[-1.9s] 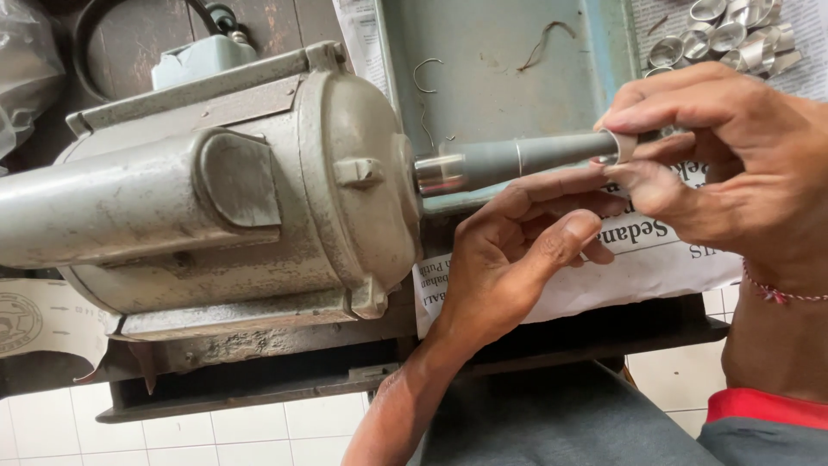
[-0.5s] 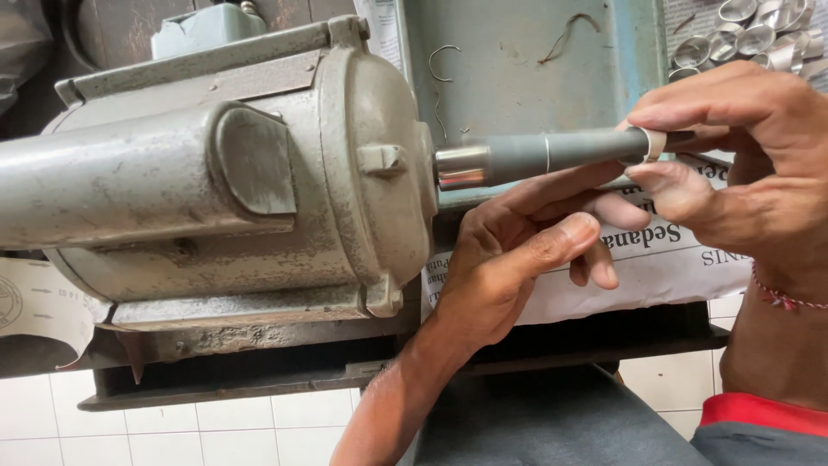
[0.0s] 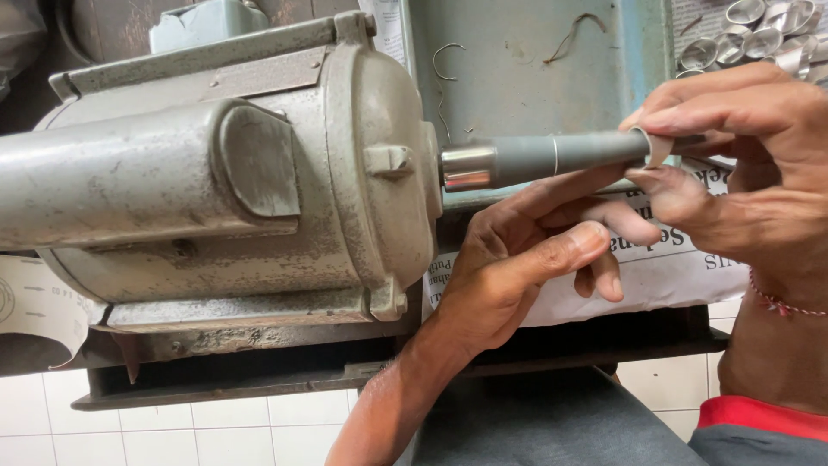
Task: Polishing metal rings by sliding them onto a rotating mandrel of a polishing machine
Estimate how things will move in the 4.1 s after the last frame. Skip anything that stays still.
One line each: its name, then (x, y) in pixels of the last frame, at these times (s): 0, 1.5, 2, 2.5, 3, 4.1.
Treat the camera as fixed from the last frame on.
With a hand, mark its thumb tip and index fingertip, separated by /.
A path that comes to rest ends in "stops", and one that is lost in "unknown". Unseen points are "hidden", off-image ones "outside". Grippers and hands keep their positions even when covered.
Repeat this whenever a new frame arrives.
wide silver ring: (653, 146) (641, 151) (768, 152) (683, 236) (653, 243) (662, 242)
left hand: (593, 234)/(628, 157) (597, 238)/(626, 161) (631, 234)/(655, 192) (655, 261)/(669, 226) (659, 272)/(665, 250) (667, 278)/(651, 260)
right hand: (628, 167)/(648, 133) (628, 163)/(646, 138) (750, 171)/(810, 120) (691, 260)/(723, 200) (704, 266)/(689, 218) (677, 256)/(688, 223)

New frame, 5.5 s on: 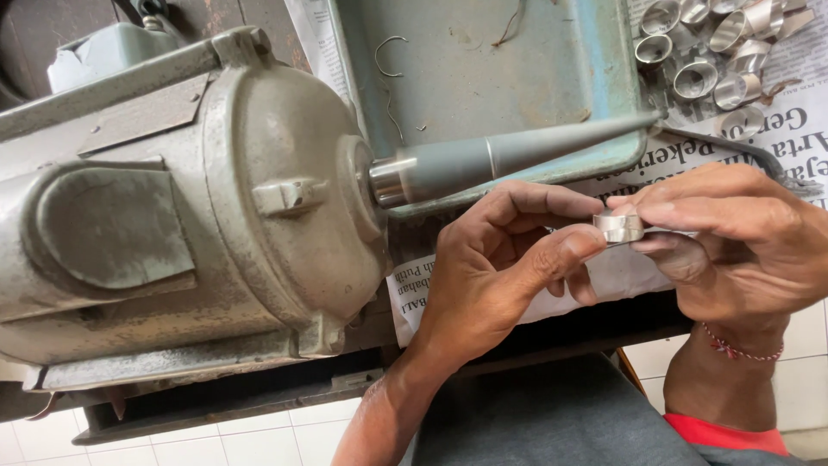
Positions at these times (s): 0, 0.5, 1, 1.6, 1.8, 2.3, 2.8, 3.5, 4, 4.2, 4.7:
wide silver ring: (618, 228) (618, 221) (628, 233) (696, 167) (706, 133) (614, 138) (589, 139) (591, 139) (592, 142) (596, 144) (602, 144)
left hand: (594, 242)/(590, 217) (597, 247)/(592, 217) (604, 251)/(612, 238) (601, 249)/(614, 232) (600, 249)/(612, 232) (595, 246)/(602, 229) (597, 244)/(602, 233) (603, 248)/(611, 233) (603, 250)/(610, 232) (604, 253)/(609, 232) (607, 260)/(611, 239)
right hand: (642, 261)/(665, 213) (625, 262)/(660, 205) (609, 275)/(649, 201) (674, 191)/(724, 141) (684, 154)/(730, 112) (607, 170)/(632, 106) (584, 151)/(591, 105) (574, 150)/(613, 111) (576, 152)/(612, 118) (579, 157)/(609, 115) (593, 162)/(617, 109)

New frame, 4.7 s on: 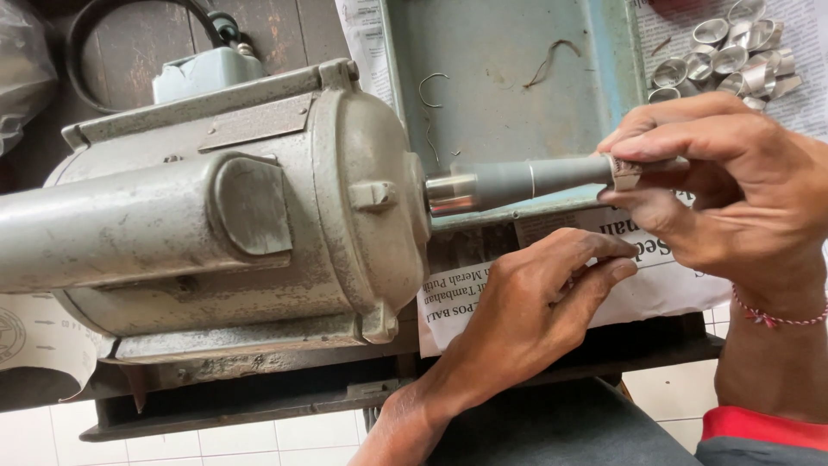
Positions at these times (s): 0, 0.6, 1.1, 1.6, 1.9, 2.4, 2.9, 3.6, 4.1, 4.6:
wide silver ring: (624, 172) (620, 171) (603, 171) (600, 170) (600, 170) (603, 167) (608, 171) stops
right hand: (614, 188)/(638, 144) (612, 192)/(623, 146) (599, 194)/(604, 137) (587, 188)/(600, 136) (585, 186)/(595, 141) (588, 186)/(595, 147) (591, 198)/(607, 143) (601, 193)/(609, 156) (594, 192)/(606, 163) (604, 202)/(615, 156)

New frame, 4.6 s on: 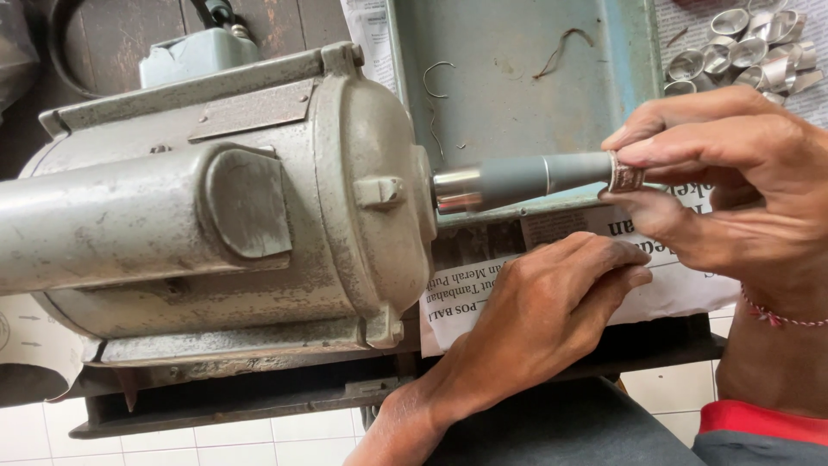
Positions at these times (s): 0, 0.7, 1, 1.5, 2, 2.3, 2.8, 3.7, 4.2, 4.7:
wide silver ring: (625, 172) (628, 171) (706, 152) (726, 234) (662, 252) (664, 252) (659, 250) (657, 242) (653, 243) (736, 162)
left hand: (643, 277)/(644, 266) (645, 277)/(644, 268) (649, 278)/(647, 266) (655, 279)/(667, 235) (658, 287)/(662, 265) (651, 281)/(652, 256) (644, 269)/(645, 235) (646, 271)/(642, 241) (641, 259)/(649, 256) (634, 253)/(646, 256)
right hand: (619, 200)/(632, 152) (628, 199)/(645, 138) (685, 163)/(709, 130) (729, 261)/(734, 211) (707, 270)/(681, 232) (704, 270)/(690, 237) (661, 252)/(689, 226) (666, 241)/(666, 214) (654, 274)/(680, 217) (718, 176)/(758, 136)

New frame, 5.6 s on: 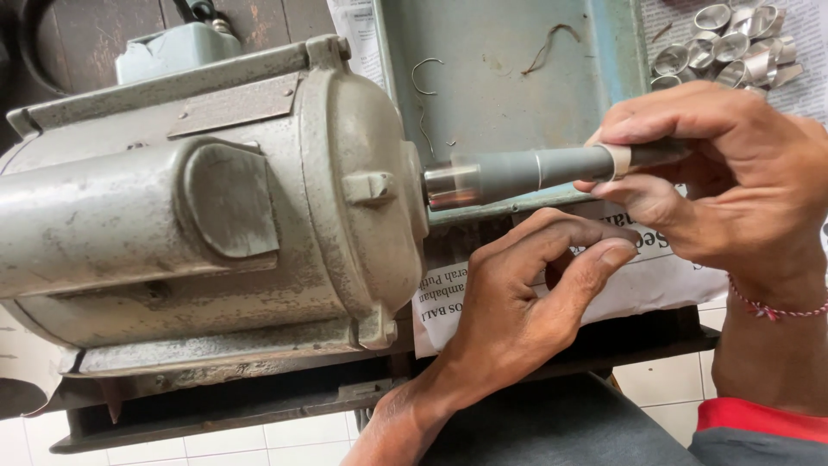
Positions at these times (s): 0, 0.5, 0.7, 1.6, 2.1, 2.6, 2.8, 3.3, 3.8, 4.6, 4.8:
wide silver ring: (617, 160) (621, 158) (622, 158) (626, 156) (628, 161) (634, 156) (632, 155) (629, 158) (630, 156) (706, 132) (770, 150)
left hand: (618, 248)/(626, 246) (625, 251)/(631, 249) (627, 255)/(632, 249) (628, 260)/(631, 254) (631, 261)/(633, 254) (633, 263)/(635, 252) (633, 263)/(637, 253) (636, 265)/(638, 255) (633, 265)/(637, 258) (639, 266)/(643, 255) (639, 266)/(647, 238)
right hand: (595, 186)/(617, 135) (603, 179)/(620, 136) (599, 177)/(624, 134) (614, 186)/(631, 131) (620, 194)/(634, 131) (624, 183)/(636, 132) (622, 175)/(639, 135) (623, 173)/(639, 138) (617, 160)/(626, 146) (684, 147)/(686, 136) (749, 177)/(770, 148)

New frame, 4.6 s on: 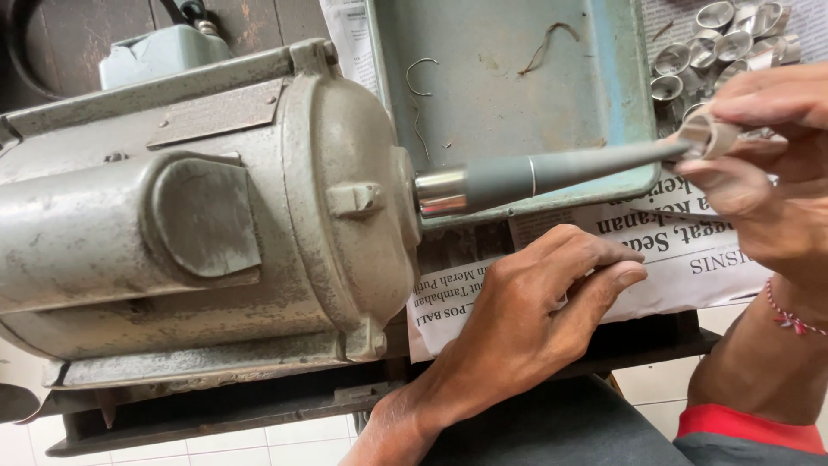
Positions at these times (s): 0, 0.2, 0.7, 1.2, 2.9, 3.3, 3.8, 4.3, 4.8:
wide silver ring: (706, 135) (772, 153) (666, 242) (640, 251) (758, 87) (759, 91) (760, 96) (760, 100) hidden
left hand: (635, 276)/(640, 264) (636, 275)/(644, 247) (632, 280)/(639, 264) (618, 265)/(624, 235) (642, 279)/(660, 269) (642, 282)/(653, 275) (642, 284)/(653, 273) (644, 277)/(656, 265) (636, 269)/(650, 258)
right hand: (683, 150)/(686, 138) (750, 181)/(771, 151) (658, 265)/(676, 226) (634, 274)/(667, 221) (746, 97)/(772, 55) (751, 8)/outside unknown

